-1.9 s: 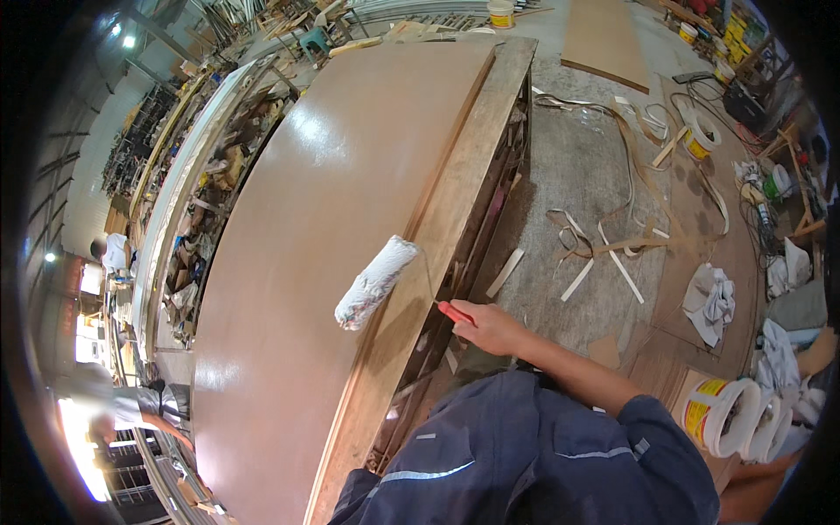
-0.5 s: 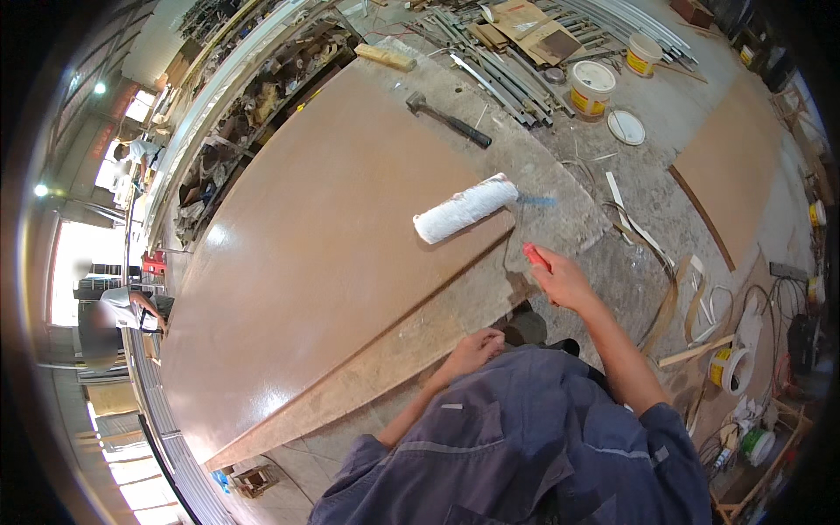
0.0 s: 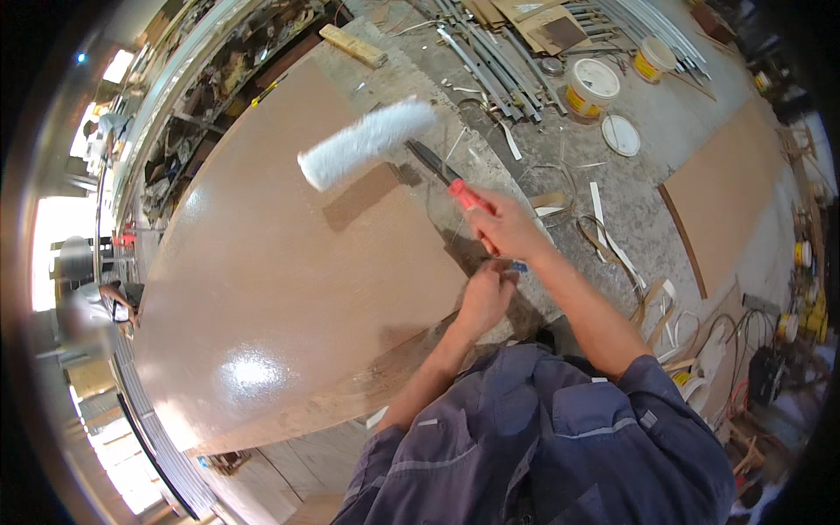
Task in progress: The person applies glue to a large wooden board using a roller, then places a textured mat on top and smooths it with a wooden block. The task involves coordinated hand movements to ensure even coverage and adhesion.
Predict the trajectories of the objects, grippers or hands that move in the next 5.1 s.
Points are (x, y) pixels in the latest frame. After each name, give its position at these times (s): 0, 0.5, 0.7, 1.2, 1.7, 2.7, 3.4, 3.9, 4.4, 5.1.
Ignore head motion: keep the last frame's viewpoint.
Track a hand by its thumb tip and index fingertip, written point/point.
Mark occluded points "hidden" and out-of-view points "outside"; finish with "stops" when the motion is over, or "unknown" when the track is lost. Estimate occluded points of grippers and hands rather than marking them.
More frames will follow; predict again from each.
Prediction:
white paint roller with red handle: (383, 136) (575, 15) (544, 48) (485, 105) (497, 132) hidden hidden hidden hidden hidden
mallet with black grip: (428, 157) (402, 136) (411, 144) (425, 139) (441, 146) (509, 396) (462, 353) hidden hidden hidden
left hand: (512, 277)/(506, 266) (433, 166)/(416, 175) (447, 173)/(431, 180) (459, 170)/(441, 167) (479, 175)/(463, 182) (535, 409)/(527, 413) (492, 372)/(479, 369) (460, 470)/(463, 467) (420, 498)/(426, 496) (354, 506)/(359, 505)
right hand: (477, 212)/(467, 193) (566, 136)/(561, 132) (555, 153)/(552, 152) (529, 186)/(526, 179) (591, 222)/(591, 225) (603, 282)/(598, 274) (586, 320)/(590, 319) (438, 408)/(436, 405) (378, 408)/(383, 407) (266, 458)/(265, 459)

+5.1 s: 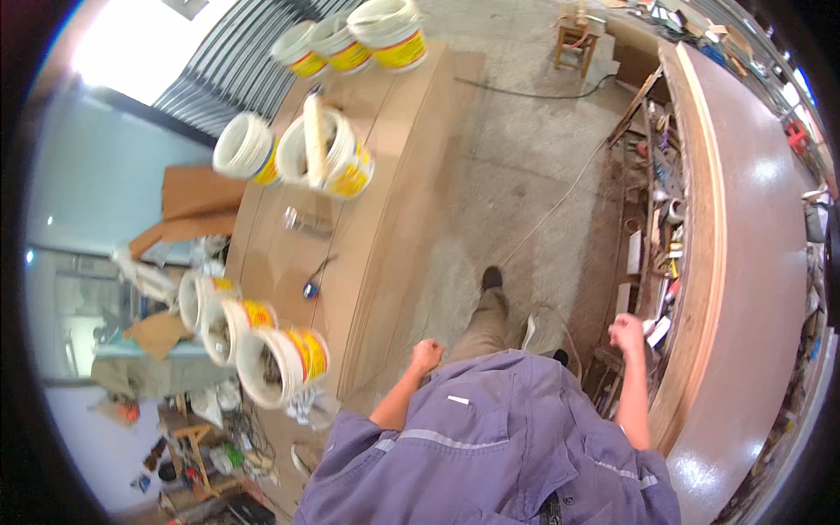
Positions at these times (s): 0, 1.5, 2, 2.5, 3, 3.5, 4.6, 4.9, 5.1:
tan textured mat: (635, 47) (635, 47) (635, 47) (635, 47) (635, 47) (673, 42) (728, 26) (731, 52) (736, 48)
left hand: (439, 349)/(435, 351) outside outside/(596, 4) (614, 37)/(610, 42) (626, 48)/(617, 52) (651, 12)/(653, 21) unknown
right hand: (611, 332)/(613, 332) (597, 118)/(594, 120) (608, 73)/(607, 80) (616, 45)/(612, 49) (609, 36)/(605, 42) (623, 27)/(620, 31) unknown

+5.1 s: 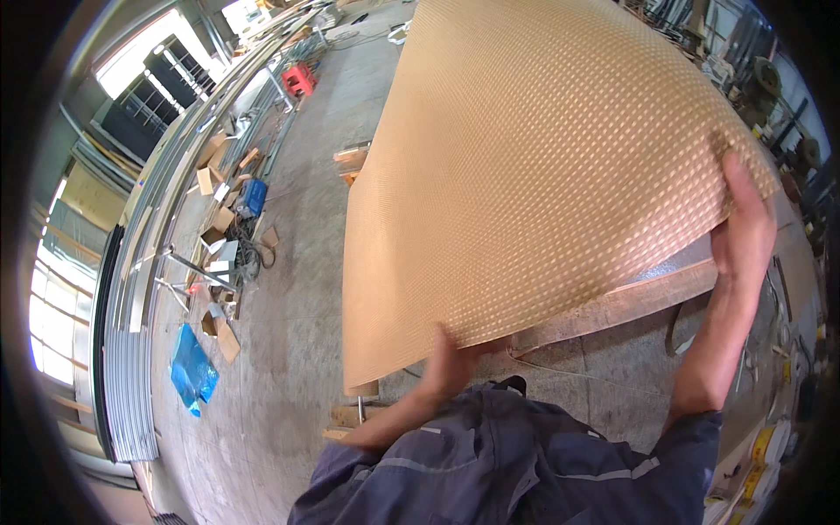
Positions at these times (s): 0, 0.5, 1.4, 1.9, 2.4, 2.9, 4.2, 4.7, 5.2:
tan textured mat: (532, 177) (527, 150) (505, 166) (500, 110) (579, 99) (576, 151) (582, 199) (523, 194) (509, 170)
left hand: (445, 317)/(491, 312) (423, 284)/(447, 287) (358, 317)/(379, 314) (399, 192)/(444, 195) (553, 185)/(593, 163) (471, 229)/(509, 236) (568, 300)/(580, 313) (436, 135)/(439, 140) (453, 104)/(448, 107)
right hand: (727, 148)/(717, 135) (731, 97)/(706, 90) unknown

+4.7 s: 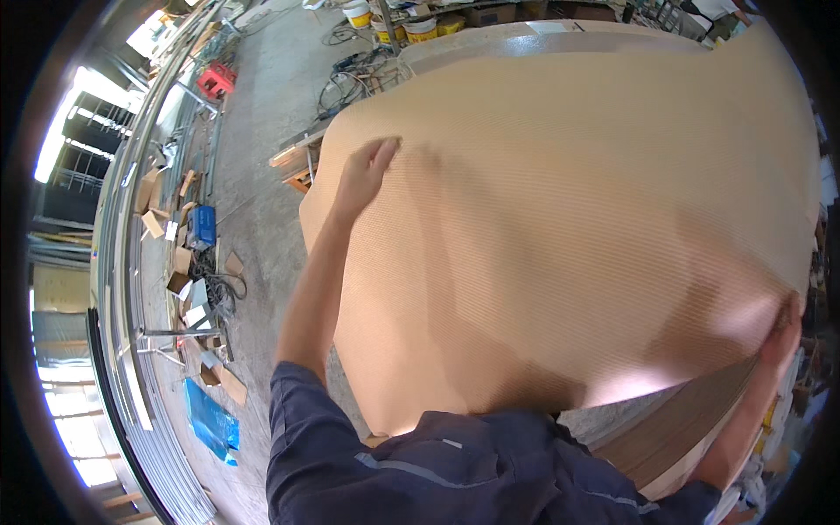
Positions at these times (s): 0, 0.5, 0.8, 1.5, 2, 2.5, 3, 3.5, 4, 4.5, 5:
tan textured mat: (551, 230) (521, 182) (530, 161) (587, 115) (612, 125) (609, 119) (583, 89) (544, 101) (550, 105) (549, 125) (548, 132)
left hand: (395, 145)/(399, 145) (399, 74)/(392, 77) (388, 78)/(388, 91) (251, 48)/(257, 56) (262, 28)/(261, 44) (298, 5)/(294, 25) outside/(294, 12) (260, 24)/(255, 38) outside/(300, 12) (288, 15)/(280, 28) (277, 24)/(270, 36)
right hand: (796, 301)/(790, 288) (812, 321)/(805, 313) (798, 359)/(792, 348) (721, 392)/(727, 361) (705, 438)/(730, 397) (711, 436)/(733, 398) (703, 437)/(713, 399) (588, 413)/(602, 375) (553, 424)/(578, 380) (513, 412)/(528, 377) (508, 421)/(527, 386)

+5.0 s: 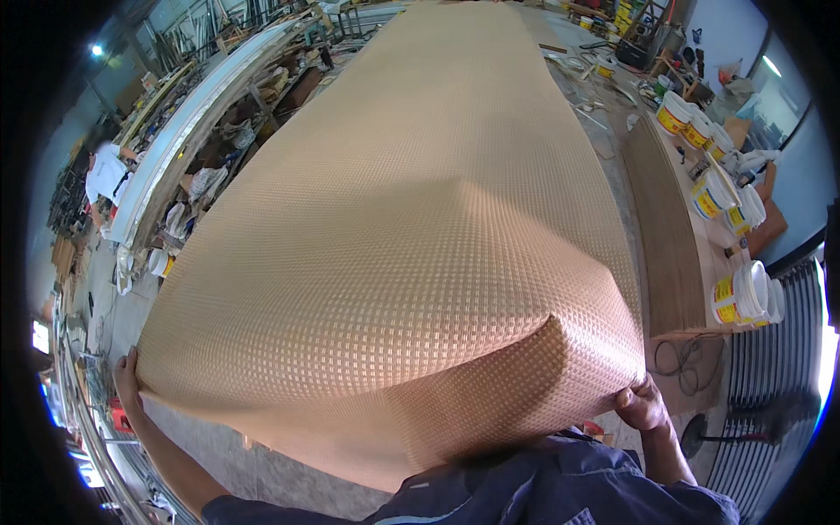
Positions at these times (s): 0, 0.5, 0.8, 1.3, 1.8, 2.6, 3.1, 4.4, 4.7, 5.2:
tan textured mat: (420, 236) (417, 242) (422, 247) (424, 250) (421, 252) (419, 270) (421, 283) (451, 330) (439, 308) (421, 290)
left hand: (129, 349)/(135, 363) (129, 353)/(135, 371) (134, 357)/(138, 375) (140, 357)/(145, 376) (144, 357)/(149, 375) (161, 370)/(165, 388) (168, 375)/(170, 393) (269, 335)/(246, 322) (506, 283)/(478, 254) (511, 297)/(488, 271)
right hand: (622, 400)/(600, 374) (621, 406)/(598, 392) (623, 405)/(594, 390) (620, 407)/(594, 394) (616, 404)/(590, 386) (606, 402)/(585, 391) (594, 409)/(580, 403) (583, 398)/(574, 392) (586, 390)/(578, 383) (611, 309)/(602, 311)

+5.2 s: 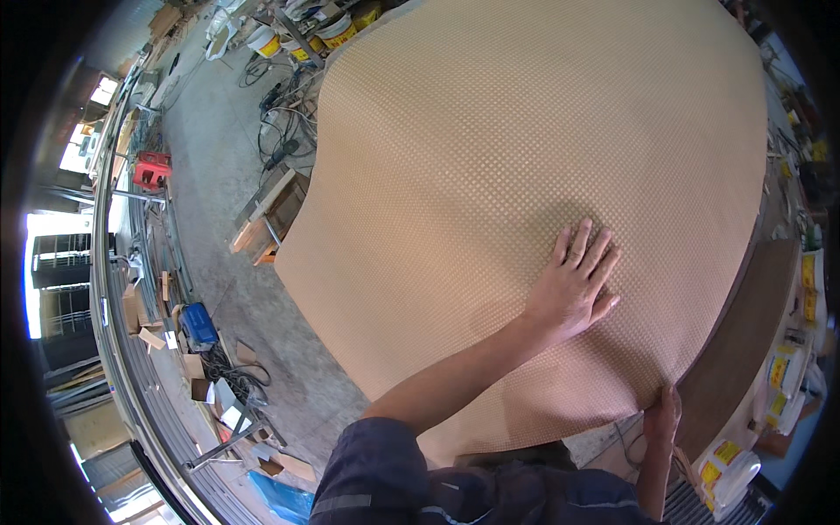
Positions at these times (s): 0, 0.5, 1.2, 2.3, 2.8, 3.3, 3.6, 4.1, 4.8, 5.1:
tan textured mat: (518, 203) (568, 210) (515, 193) (573, 178) (651, 183) (645, 36) stops
long pale wooden block: (802, 362) (802, 362) (802, 362) (802, 362) (802, 362) (802, 362) (802, 362) (802, 362) (795, 369) (788, 376)
left hand: (618, 299)/(617, 250) (594, 301)/(601, 259) (398, 72)/(376, 57) (372, 77)/(360, 62) (643, 268)/(637, 225) (627, 269)/(627, 230) (626, 249)/(614, 220) (723, 206)/(719, 189) (710, 277)/(701, 277) (748, 250)/(740, 253)
right hand: (670, 385)/(662, 378) (657, 389)/(649, 387) (668, 396)/(658, 385) (647, 393)/(641, 389) (618, 376)/(609, 371) (645, 433)/(641, 434) (641, 464)/(640, 464) (732, 376)/(729, 376) (791, 374)/(787, 370) (786, 379)/(784, 372)

